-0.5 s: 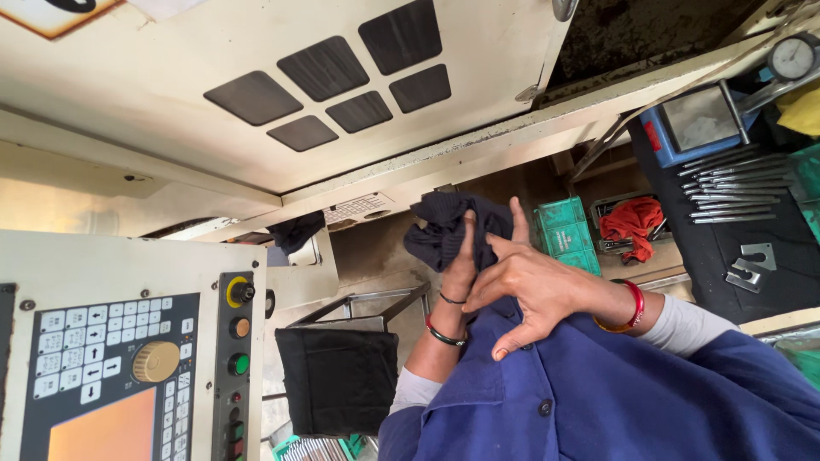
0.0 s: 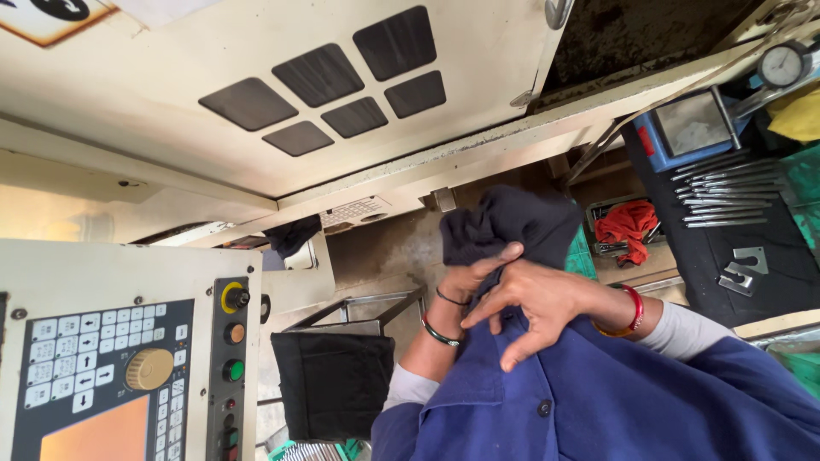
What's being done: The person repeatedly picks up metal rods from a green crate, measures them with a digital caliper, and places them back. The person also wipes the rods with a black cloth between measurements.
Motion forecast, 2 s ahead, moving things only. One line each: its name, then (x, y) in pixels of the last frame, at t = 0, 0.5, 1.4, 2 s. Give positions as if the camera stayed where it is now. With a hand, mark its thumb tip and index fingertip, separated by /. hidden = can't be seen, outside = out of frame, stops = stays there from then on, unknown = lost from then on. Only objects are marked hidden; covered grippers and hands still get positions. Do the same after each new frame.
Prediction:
black cloth: (509, 227) (482, 224) (540, 249) (536, 241)
left hand: (510, 244)/(514, 230) (508, 234)/(504, 218) (531, 327)/(551, 271) (558, 254)/(544, 239)
right hand: (507, 360)/(470, 321) (471, 275)/(487, 281) (554, 191)/(528, 211) (525, 229)/(509, 219)

